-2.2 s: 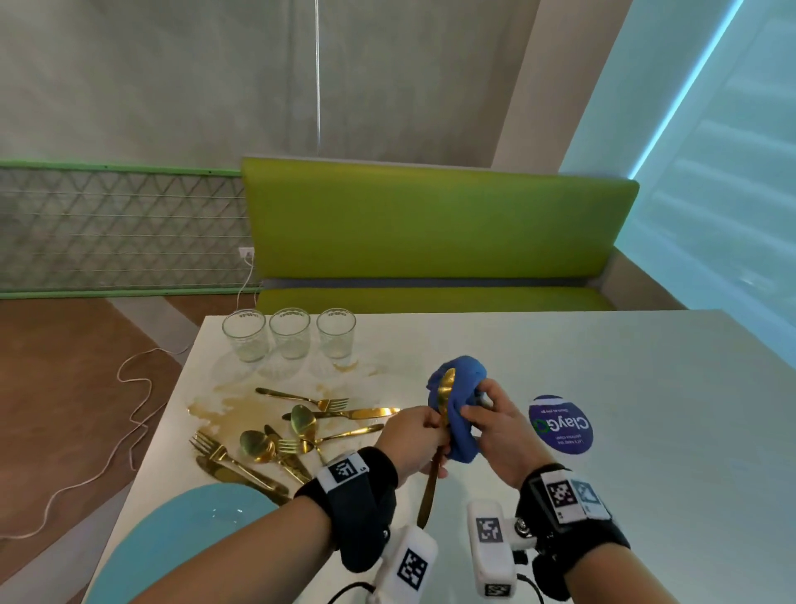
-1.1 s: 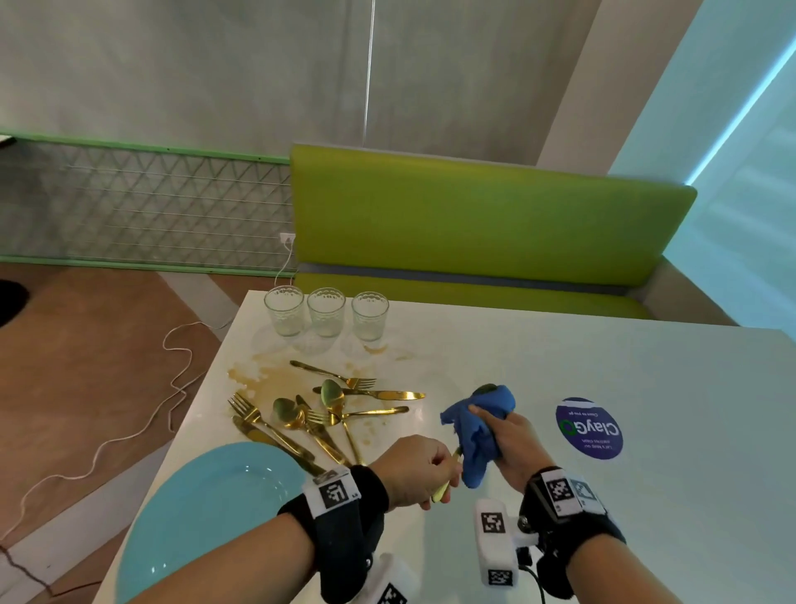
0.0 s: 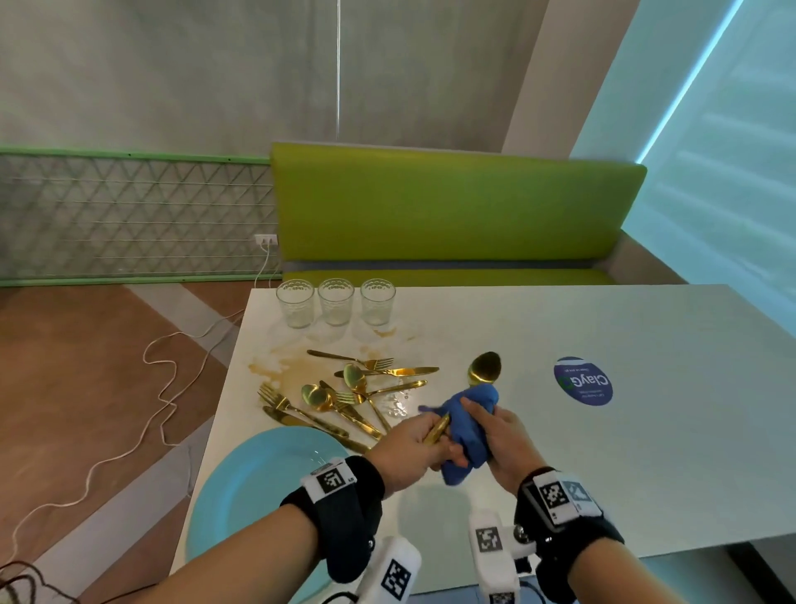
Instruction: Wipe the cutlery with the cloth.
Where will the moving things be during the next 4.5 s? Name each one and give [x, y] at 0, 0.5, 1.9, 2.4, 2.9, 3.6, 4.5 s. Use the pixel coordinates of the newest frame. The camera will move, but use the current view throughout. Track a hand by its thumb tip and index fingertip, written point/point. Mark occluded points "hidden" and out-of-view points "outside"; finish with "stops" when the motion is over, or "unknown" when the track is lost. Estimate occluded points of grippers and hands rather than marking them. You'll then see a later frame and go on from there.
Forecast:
blue cloth: [465, 427] [470, 430] [502, 462] [514, 435] [528, 418] [508, 401] [449, 376]
gold spoon: [458, 405] [475, 402] [409, 483] stops
gold spoon: [367, 396] [367, 396] [367, 396] [367, 396] [361, 383] [362, 382] [422, 413]
left hand: [463, 450]/[460, 439] [457, 471]/[467, 469] [410, 472]/[410, 487] [402, 420]/[396, 434] [387, 409]/[374, 405] [373, 396]/[362, 406] [432, 395]/[433, 409]
right hand: [466, 399]/[456, 407] [462, 410]/[456, 416] [481, 450]/[496, 458] [497, 417]/[507, 427] [511, 404]/[524, 417] [502, 378]/[504, 398] [439, 347]/[446, 375]

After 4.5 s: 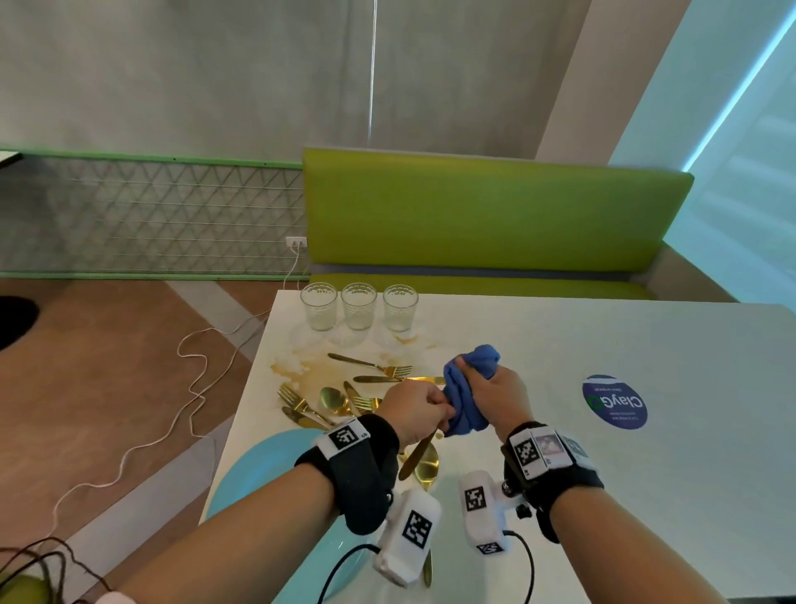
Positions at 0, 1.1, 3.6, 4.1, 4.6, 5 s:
blue cloth: [468, 389] [517, 379] [528, 424] [514, 403] [453, 347] [452, 339]
gold spoon: [438, 426] [505, 390] [444, 494] stops
gold fork: [377, 403] [377, 403] [377, 403] [398, 362] [432, 365] [430, 379]
left hand: [449, 408]/[449, 423] [482, 432]/[484, 444] [396, 389]/[392, 397] [398, 345]/[400, 356] [433, 348]/[439, 357] [434, 367]/[432, 376]
right hand: [458, 358]/[465, 388] [518, 348]/[512, 363] [513, 406]/[525, 416] [499, 382]/[503, 394] [460, 320]/[449, 335] [436, 336]/[456, 345]

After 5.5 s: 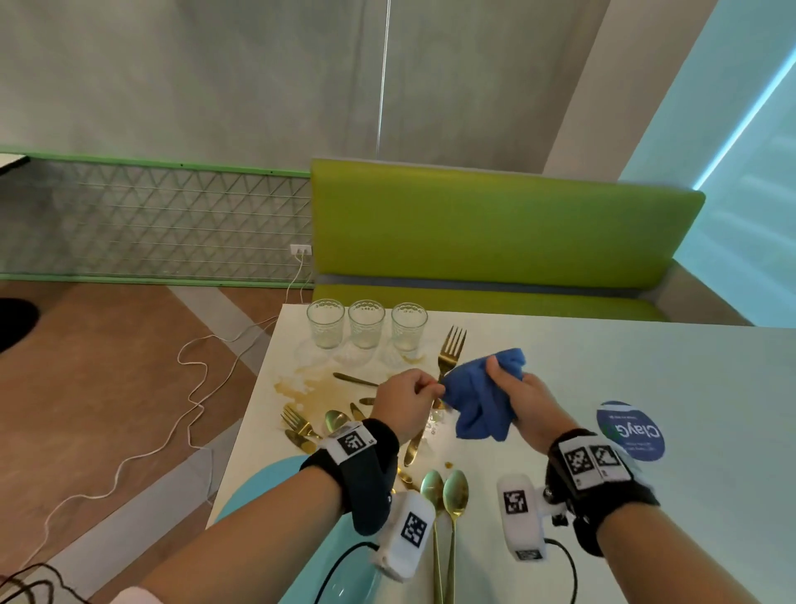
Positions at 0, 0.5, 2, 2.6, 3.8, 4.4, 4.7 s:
blue cloth: [481, 395] [488, 365] [564, 497] [547, 475] [481, 405] [460, 375] [467, 355]
gold spoon: [342, 428] [342, 428] [342, 428] [342, 428] [391, 403] [443, 404] [449, 392]
gold fork: [435, 392] [484, 373] [478, 513] [471, 540] stops
left hand: [437, 381]/[440, 388] [469, 418]/[472, 434] [483, 499]/[470, 500] [440, 464]/[427, 470] [390, 400]/[396, 409] [442, 404]/[445, 418] [442, 397]/[443, 404]
right hand: [482, 359]/[474, 381] [495, 333]/[491, 345] [538, 487]/[555, 503] [526, 455]/[544, 476] [497, 378]/[480, 387] [451, 358]/[456, 364] [464, 337]/[473, 346]

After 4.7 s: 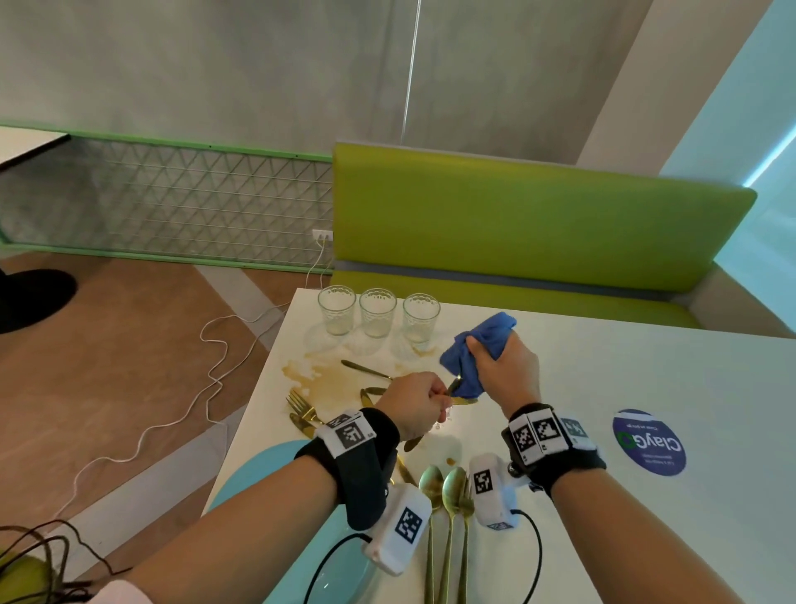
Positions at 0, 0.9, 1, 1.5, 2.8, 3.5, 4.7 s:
blue cloth: [475, 351] [494, 366] [493, 374] [486, 479] [546, 452] [539, 428] [462, 381]
gold spoon: [453, 389] [504, 361] [507, 365] [490, 426] [462, 533] stops
gold fork: [378, 374] [378, 374] [378, 374] [378, 374] [378, 374] [388, 378] [431, 420]
left hand: [446, 393]/[446, 401] [475, 403]/[475, 421] [471, 401]/[473, 417] [478, 410]/[478, 414] [469, 499]/[444, 496] [383, 377]/[384, 377] [440, 407]/[441, 421]
right hand: [473, 333]/[483, 342] [508, 331]/[504, 348] [501, 345]/[498, 361] [475, 455]/[483, 466] [536, 430]/[544, 445] [530, 410]/[539, 416] [457, 370]/[460, 380]

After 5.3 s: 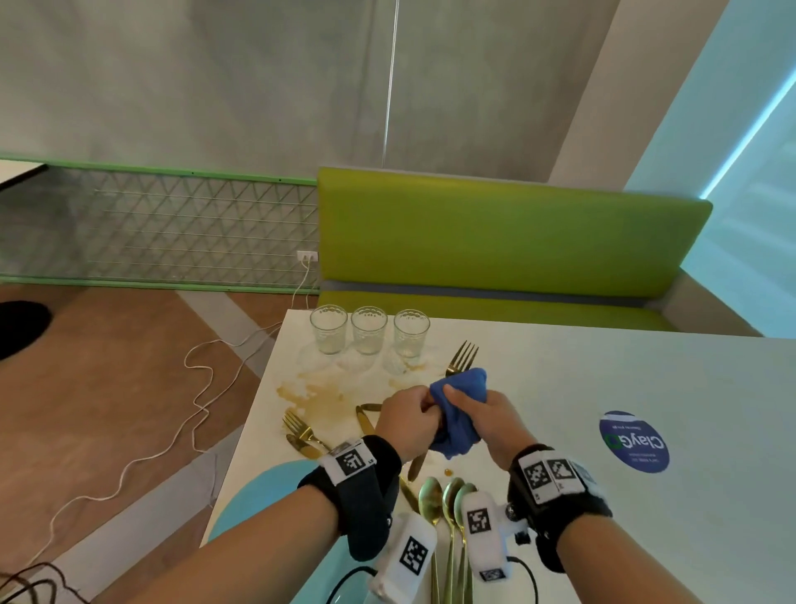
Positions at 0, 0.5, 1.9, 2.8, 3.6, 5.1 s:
blue cloth: [456, 411] [480, 383] [539, 494] [559, 490] [496, 443] [524, 376]
gold fork: [442, 405] [475, 386] [437, 472] [482, 541] [482, 550] [482, 550]
gold fork: [318, 441] [318, 441] [318, 441] [318, 441] [323, 443] [449, 414]
left hand: [437, 401]/[439, 413] [453, 429]/[459, 446] [449, 459]/[441, 463] [494, 531]/[473, 524] [352, 484]/[340, 467] [446, 417]/[446, 426]
right hand: [445, 384]/[447, 403] [485, 362]/[480, 369] [522, 484]/[544, 487] [547, 473]/[571, 487] [498, 415]/[501, 425] [531, 350]/[528, 372]

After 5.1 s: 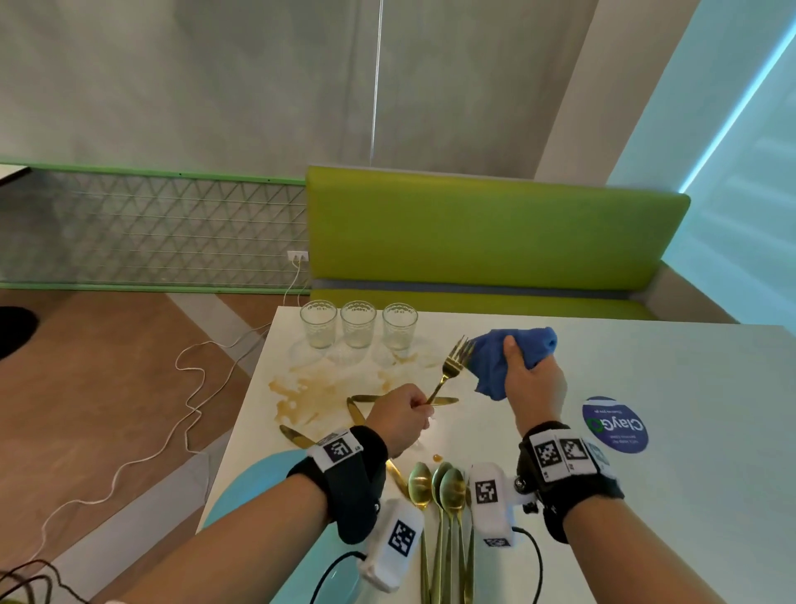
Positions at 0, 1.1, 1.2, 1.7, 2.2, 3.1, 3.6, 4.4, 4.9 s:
blue cloth: [504, 359] [487, 432] [483, 450] [529, 499] [553, 478] [515, 419] [514, 421] [488, 400] [448, 377]
gold fork: [433, 396] [488, 393] [483, 404] [446, 426] [467, 531] [469, 543] stops
gold knife: [373, 442] [373, 442] [373, 442] [373, 442] [373, 442] [375, 425] [378, 418] [384, 396] [441, 383]
left hand: [430, 400]/[431, 408] [464, 424]/[462, 437] [459, 399]/[458, 405] [447, 406]/[450, 416] [479, 521]/[467, 519] [374, 440]/[354, 437] [387, 448]/[378, 444] [378, 408]/[368, 418] [437, 395]/[441, 402]
right hand: [509, 333]/[507, 356] [476, 409]/[485, 425] [473, 426]/[485, 438] [517, 485]/[533, 488] [547, 457]/[569, 478] [510, 401]/[525, 415] [507, 403]/[523, 415] [490, 382]/[487, 390] [433, 363]/[443, 370]

